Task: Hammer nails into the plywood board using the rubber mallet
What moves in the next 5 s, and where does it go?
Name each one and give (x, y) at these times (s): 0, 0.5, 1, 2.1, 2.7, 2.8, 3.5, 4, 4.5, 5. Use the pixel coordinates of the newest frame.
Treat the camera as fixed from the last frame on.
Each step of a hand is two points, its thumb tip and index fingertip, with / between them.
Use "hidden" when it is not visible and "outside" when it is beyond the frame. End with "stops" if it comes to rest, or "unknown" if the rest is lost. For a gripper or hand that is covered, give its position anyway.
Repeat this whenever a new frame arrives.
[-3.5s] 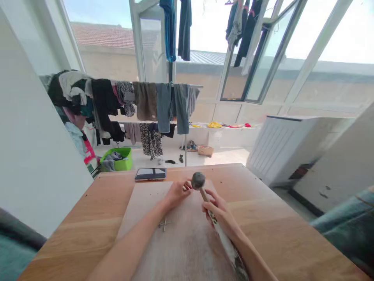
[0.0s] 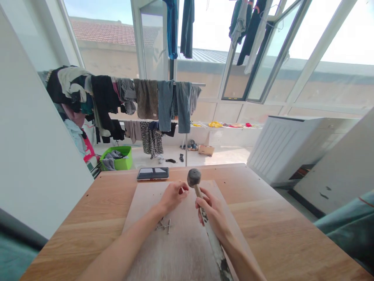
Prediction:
rubber mallet: (204, 215) (202, 218) (201, 218) (201, 218) (201, 218) (201, 218) (199, 220) stops
left hand: (187, 191)/(189, 192) (186, 192)/(190, 192) (185, 192)/(187, 192) (171, 205)/(176, 200) (172, 193)/(176, 194) (172, 193)/(176, 195) (178, 192)/(183, 187) (178, 193)/(183, 187) (176, 193)/(181, 190) (178, 198)/(176, 192)
right hand: (196, 197)/(193, 187) (196, 201)/(192, 191) (194, 203)/(192, 193) (194, 202)/(192, 193) (195, 203)/(193, 193) (195, 203)/(193, 193) (193, 203)/(190, 193) (189, 203)/(185, 194) (188, 204)/(184, 194) (191, 203)/(187, 193)

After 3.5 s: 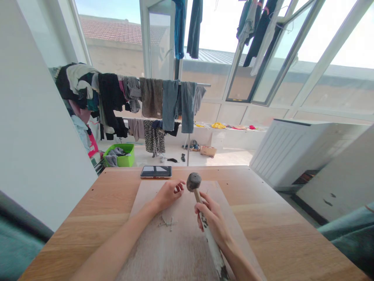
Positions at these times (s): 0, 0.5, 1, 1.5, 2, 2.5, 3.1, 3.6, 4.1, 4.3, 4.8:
metal nail: hidden hidden hidden hidden (173, 222) (175, 194) (173, 188) stops
left hand: (182, 192)/(186, 187) (181, 192)/(186, 186) (179, 193)/(184, 190) (182, 197)/(180, 191) (172, 229)/(174, 224) (173, 197)/(175, 198) (172, 191)/(175, 192) stops

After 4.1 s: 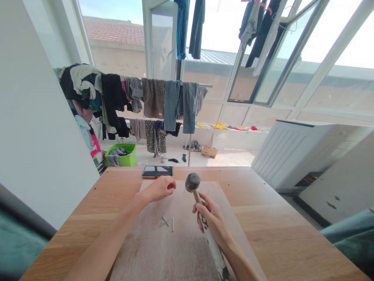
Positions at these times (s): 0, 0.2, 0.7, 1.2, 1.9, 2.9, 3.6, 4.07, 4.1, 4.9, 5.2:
rubber mallet: (203, 219) (203, 219) (202, 219) (195, 219) (193, 220) (194, 220) (202, 217) stops
metal nail: (173, 224) (173, 224) (173, 224) (173, 224) (173, 224) (173, 224) (173, 224) (173, 224) (174, 224) (170, 180) (169, 185)
left hand: (173, 191)/(175, 192) (174, 191)/(176, 193) (175, 191)/(178, 193) (176, 191)/(177, 191) (173, 192)/(177, 192) (173, 193)/(177, 192) (170, 206)/(171, 202) (171, 228)/(174, 223) (171, 227)/(174, 223) (171, 185)/(174, 179) (171, 188)/(172, 187)
right hand: (196, 203)/(192, 194) (195, 204)/(192, 193) (195, 208)/(189, 196) (190, 204)/(185, 199) (188, 205)/(182, 201) (188, 206)/(183, 203) (197, 200)/(193, 197) stops

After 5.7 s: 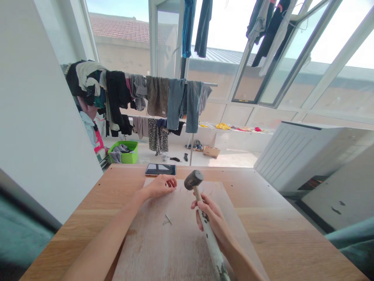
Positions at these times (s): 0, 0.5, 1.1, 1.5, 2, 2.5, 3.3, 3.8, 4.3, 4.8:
rubber mallet: (203, 218) (201, 212) (185, 215) (185, 218) (190, 216) (189, 216) (186, 217) (185, 217) (182, 219) (180, 221)
metal nail: (168, 219) (168, 219) (168, 219) (168, 219) (168, 219) (169, 220) (167, 184) (165, 186) stops
left hand: (174, 189)/(175, 188) (172, 191)/(176, 185) (173, 191)/(174, 186) (171, 192)/(172, 186) (165, 205)/(168, 200) (164, 224)/(166, 223) (170, 185)/(172, 184) (168, 189)/(170, 187) (167, 190)/(171, 183) (166, 191)/(169, 187)
right hand: (199, 201)/(194, 198) (192, 196)/(189, 194) (180, 201)/(176, 194) (178, 203)/(176, 196) (184, 199)/(182, 194) (184, 199)/(181, 195) (182, 200)/(179, 194) (181, 199)/(177, 193) (177, 203)/(173, 195) (174, 205)/(171, 197)

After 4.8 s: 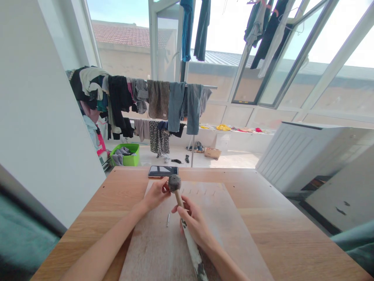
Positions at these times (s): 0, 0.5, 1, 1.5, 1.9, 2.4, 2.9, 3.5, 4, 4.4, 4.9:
rubber mallet: (183, 222) (185, 222) (189, 217) (189, 217) (188, 218) (187, 219) (184, 218) (178, 222) (188, 216) (187, 220) (197, 246)
metal nail: (168, 220) (168, 220) (167, 220) (164, 195) (160, 187) (162, 187) (162, 187) (162, 189) stops
left hand: (169, 193)/(172, 189) (169, 192)/(173, 188) (164, 219)/(173, 216) (164, 201)/(166, 200) (163, 190)/(164, 189) (161, 192)/(166, 189) (163, 192)/(167, 187) (160, 194)/(163, 190) (165, 194)/(168, 186) (167, 194)/(168, 186) (163, 192)/(163, 187)
right hand: (177, 206)/(174, 198) (179, 205)/(175, 197) (185, 201)/(182, 196) (184, 201)/(182, 196) (184, 201)/(181, 196) (183, 202)/(179, 196) (178, 205)/(174, 194) (171, 210)/(168, 193) (181, 207)/(178, 194) (184, 220)/(184, 208) unknown

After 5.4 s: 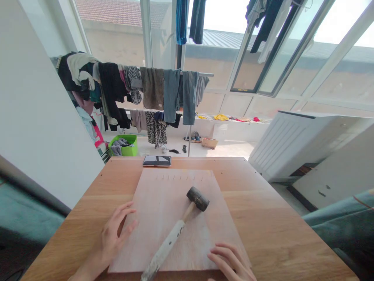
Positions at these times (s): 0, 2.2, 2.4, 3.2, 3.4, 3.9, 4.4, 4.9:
plywood board: (178, 210) (178, 210) (178, 210) (178, 210) (179, 209) (220, 211) (254, 216) (236, 217)

